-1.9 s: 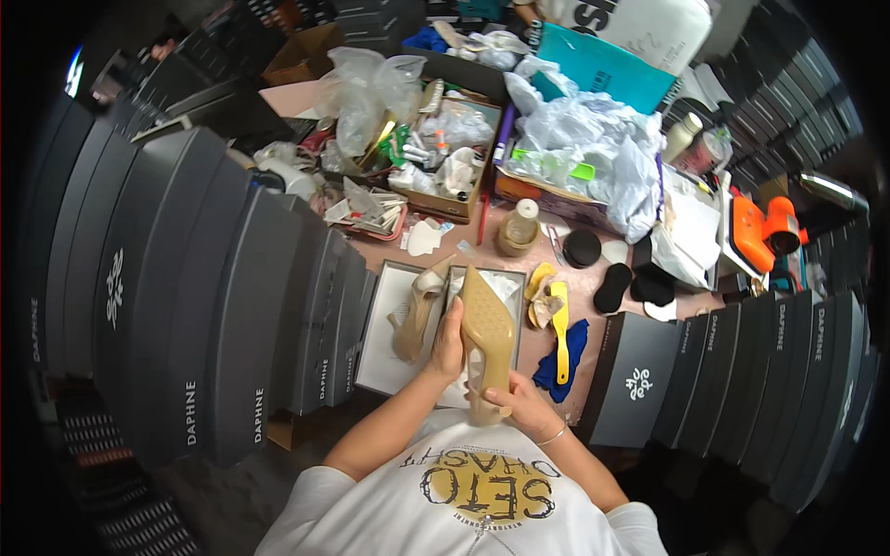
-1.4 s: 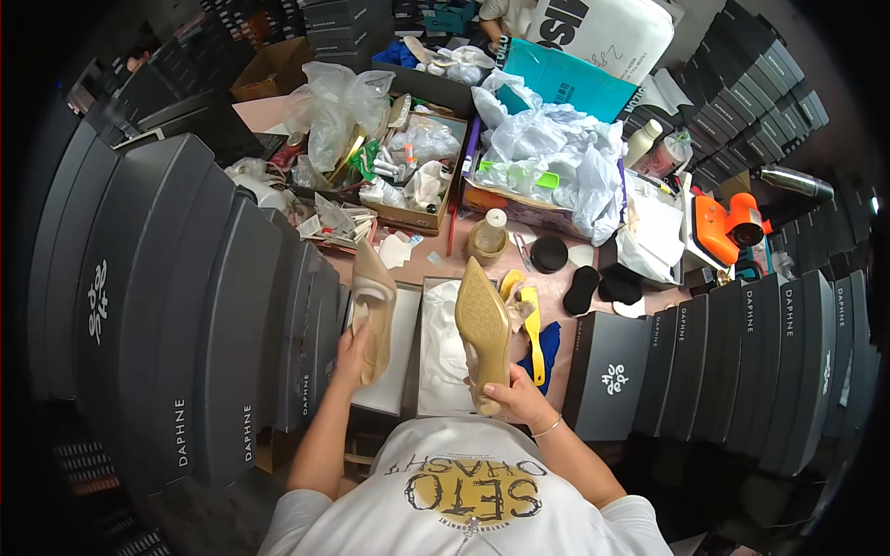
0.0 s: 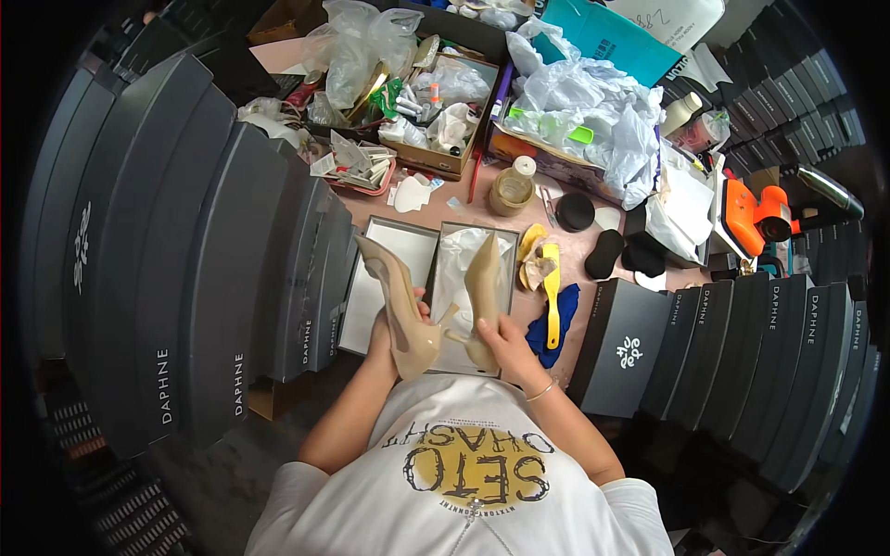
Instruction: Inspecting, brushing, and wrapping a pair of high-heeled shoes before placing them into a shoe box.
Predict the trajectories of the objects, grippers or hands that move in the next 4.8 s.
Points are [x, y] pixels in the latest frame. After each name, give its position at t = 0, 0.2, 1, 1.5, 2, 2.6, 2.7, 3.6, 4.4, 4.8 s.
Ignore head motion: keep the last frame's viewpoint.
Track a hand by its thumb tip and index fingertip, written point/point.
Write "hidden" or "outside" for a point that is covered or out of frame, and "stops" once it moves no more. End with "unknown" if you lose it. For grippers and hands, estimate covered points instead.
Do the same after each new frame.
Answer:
beige high-heeled shoe: [484, 295] [481, 295] [471, 294] [470, 291] [476, 301] [368, 261] stops
beige high-heeled shoe: [400, 309] [459, 288] [546, 291] [526, 290] [528, 303] [480, 320] [479, 324] [472, 326] [482, 318] [476, 317]
left hand: [407, 298]/[419, 292] [438, 308]/[442, 291] [468, 319]/[464, 297] [454, 320]/[464, 294] [473, 330]/[472, 307] [465, 285]/[458, 250] [461, 287]/[457, 257] [441, 289]/[449, 273] [464, 311]/[461, 257] [468, 307]/[486, 243]
right hand: [487, 320]/[487, 305] [480, 326]/[488, 293] [548, 324]/[558, 300] [531, 332]/[538, 300] [529, 339]/[541, 314] [497, 355]/[508, 321] [496, 358]/[506, 323] [493, 359]/[503, 321] [489, 357]/[508, 318] [497, 342]/[519, 304]

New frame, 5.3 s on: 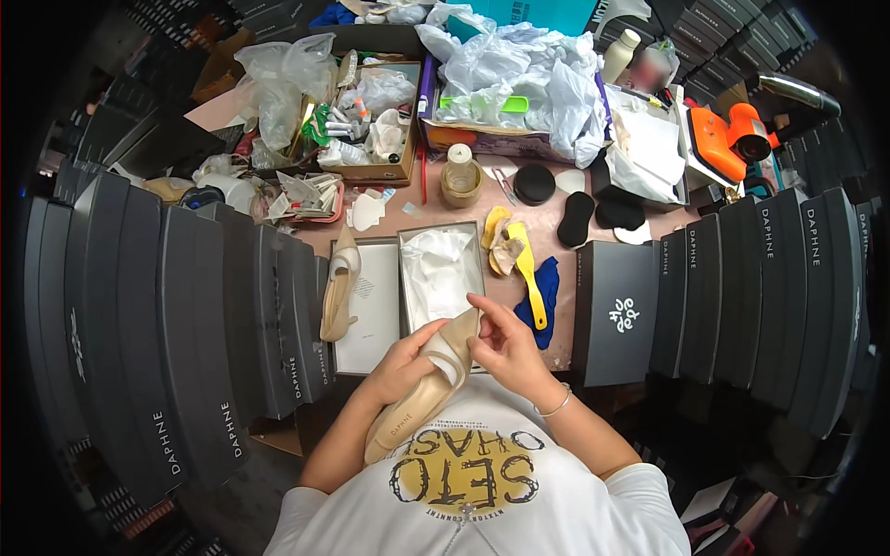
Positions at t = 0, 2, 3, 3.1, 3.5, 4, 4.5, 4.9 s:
beige high-heeled shoe: [426, 386] [541, 291] [489, 374] [487, 385] [504, 382] [538, 395] hidden hidden
white shoe dust bag: [439, 271] [444, 289] [409, 363] [408, 362] [441, 336] [487, 364] [533, 353] [557, 338]
left hand: [436, 360]/[449, 323] [434, 254]/[435, 245] [385, 370]/[382, 360] [384, 370]/[381, 356] [396, 369]/[395, 357] [481, 378]/[488, 362] [553, 425]/[573, 419] [519, 447]/[540, 439]
right hand: [472, 344]/[470, 300] [537, 352]/[543, 308] [511, 401]/[496, 372] [521, 410]/[500, 380] [532, 381]/[503, 361] [582, 392]/[533, 375] [574, 359]/[549, 343] [538, 347]/[549, 324]

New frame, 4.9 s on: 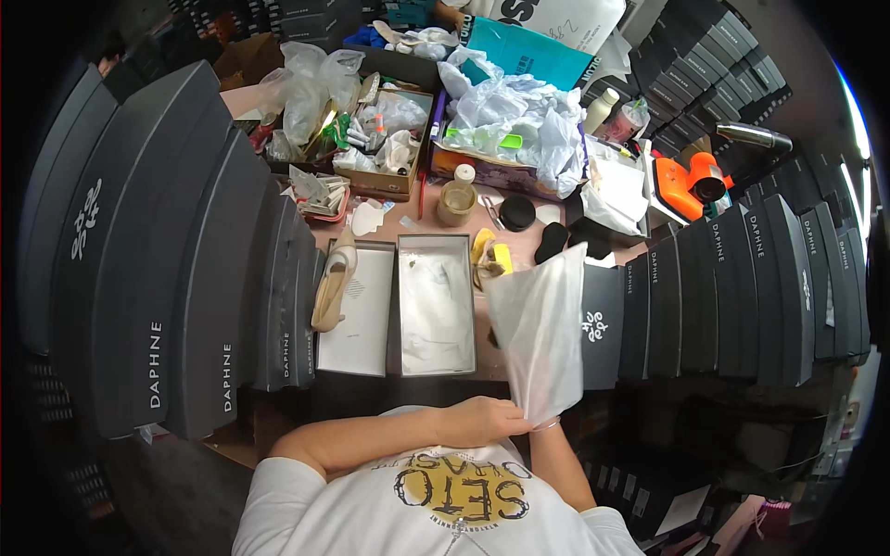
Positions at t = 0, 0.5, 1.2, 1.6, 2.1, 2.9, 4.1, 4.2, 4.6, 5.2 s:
beige high-heeled shoe: [334, 282] [334, 282] [334, 282] [334, 282] [357, 274] [475, 303] hidden hidden hidden hidden
white shoe dust bag: [540, 334] [545, 312] stops
white shoe dust bag: [435, 313] [457, 298] [419, 306] [348, 411] [336, 369] [409, 259] [467, 258] [468, 237] [485, 278] [466, 259]
left hand: [507, 437]/[528, 427] [446, 313]/[447, 309] [420, 374]/[403, 337] [320, 417]/[322, 416] [310, 360]/[330, 343] [378, 295]/[376, 287] [478, 330]/[496, 311] [460, 305]/[469, 282] [427, 342]/[380, 277] [487, 366]/[489, 328]
right hand: [519, 348]/[528, 329] [509, 376]/[509, 356] [436, 278]/[423, 287] [346, 310]/[356, 292] [367, 321]/[368, 295] [507, 310]/[491, 319] [495, 303]/[475, 286] [483, 303]/[472, 282] [491, 318]/[488, 285] [471, 336]/[470, 302]

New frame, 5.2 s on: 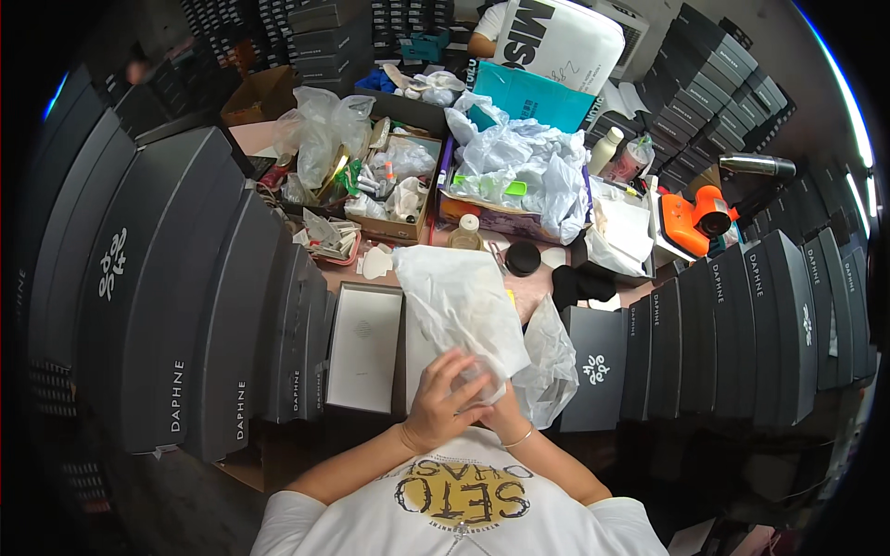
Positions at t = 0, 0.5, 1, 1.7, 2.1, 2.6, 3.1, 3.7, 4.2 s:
white shoe dust bag: [460, 317] [472, 343] [534, 359] [502, 365] [510, 386] [516, 373] [487, 369] [491, 346] [536, 372]
white tissue paper sheet: [434, 370] [434, 370] [434, 370] [469, 330] [476, 341] [466, 339] [438, 355] [435, 348] [465, 344]
left hand: [485, 410]/[486, 376] [423, 360]/[428, 350] [468, 399]/[465, 372] [464, 364]/[471, 361] [445, 352]/[436, 332] [459, 356]/[444, 329] [433, 363]/[441, 366] [418, 360]/[422, 353] [500, 393]/[504, 386]
right hand: [471, 381]/[472, 347] [446, 394]/[442, 364] [533, 361]/[528, 350] [497, 370]/[489, 360] [519, 376]/[507, 370] [506, 384]/[501, 368] [486, 394]/[470, 376] [488, 369]/[475, 354] [543, 381]/[534, 361]

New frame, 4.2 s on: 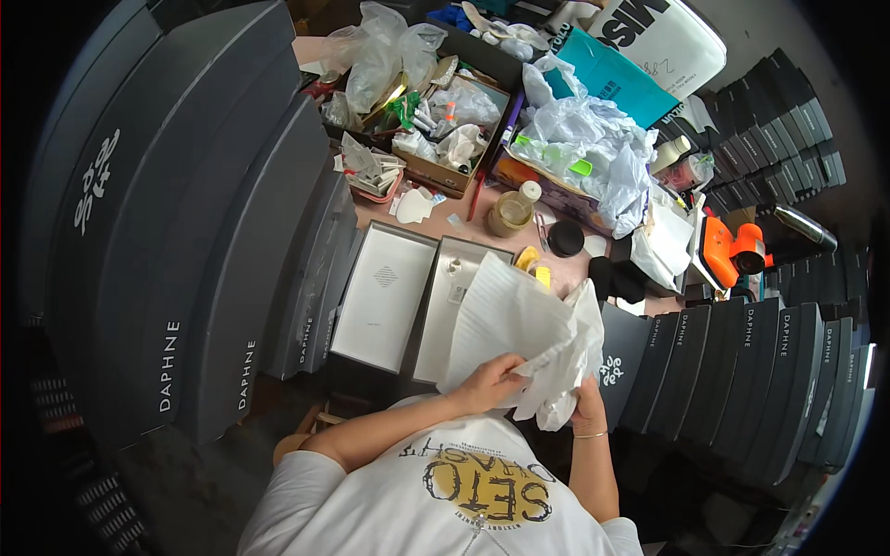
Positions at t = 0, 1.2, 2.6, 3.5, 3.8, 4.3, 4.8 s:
white shoe dust bag: [591, 327] [591, 327] [611, 361] [468, 336] [473, 304] hidden hidden
white shoe dust bag: [563, 364] [463, 305] hidden hidden hidden hidden hidden
white tissue paper sheet: [506, 322] [417, 300] [480, 310] [529, 319] [529, 319] [473, 307] [457, 297]
dark gray shoe box lid: [384, 296] [384, 296] [384, 296] [384, 296] [384, 296] [379, 297] [519, 321]
left hand: [523, 378]/[528, 370] [360, 286]/[364, 279] [460, 356]/[463, 329] [431, 309]/[415, 265] [457, 324]/[454, 316] [401, 354]/[393, 347] [477, 378]/[466, 353]
right hand: [571, 376]/[562, 351] [456, 335]/[460, 324] [612, 349]/[614, 329] [475, 378]/[492, 328] [455, 346]/[477, 318] [452, 357]/[456, 320] [536, 338]/[537, 321]

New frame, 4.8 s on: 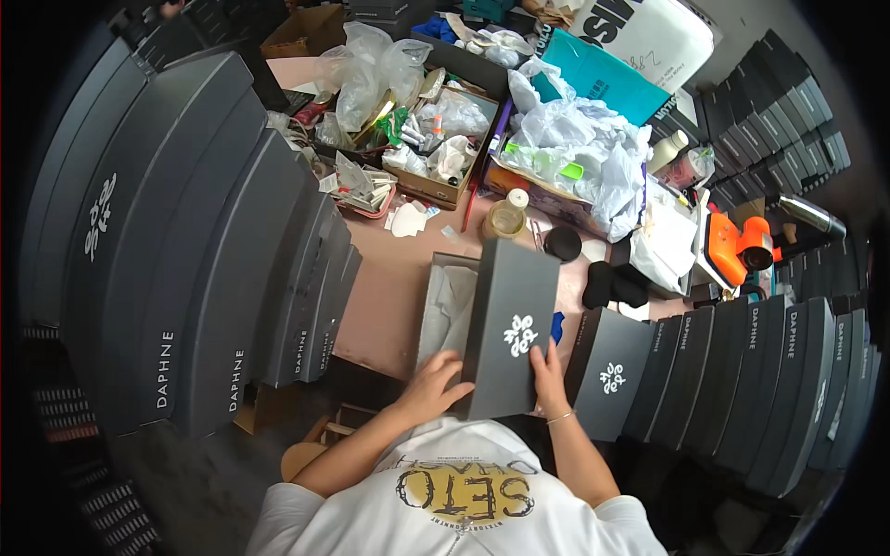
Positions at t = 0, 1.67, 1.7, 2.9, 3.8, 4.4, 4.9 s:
dark gray shoe box lid: [510, 331] [411, 283] [414, 278] [393, 270] [427, 285] [423, 283] [409, 288]
small red stamp: hidden hidden hidden [377, 169] [447, 308] [435, 309] [430, 285]
left hand: [469, 388]/[460, 364] [421, 363]/[392, 312] [422, 365]/[393, 313] [437, 363]/[404, 303] [395, 312]/[386, 298] [401, 313]/[395, 298] [403, 315]/[399, 299]
right hand: [532, 348]/[534, 331] [475, 291]/[470, 262] [479, 289]/[473, 262] [373, 180]/[382, 179] [444, 318]/[446, 302] [430, 319]/[431, 302] [425, 292]/[424, 279]

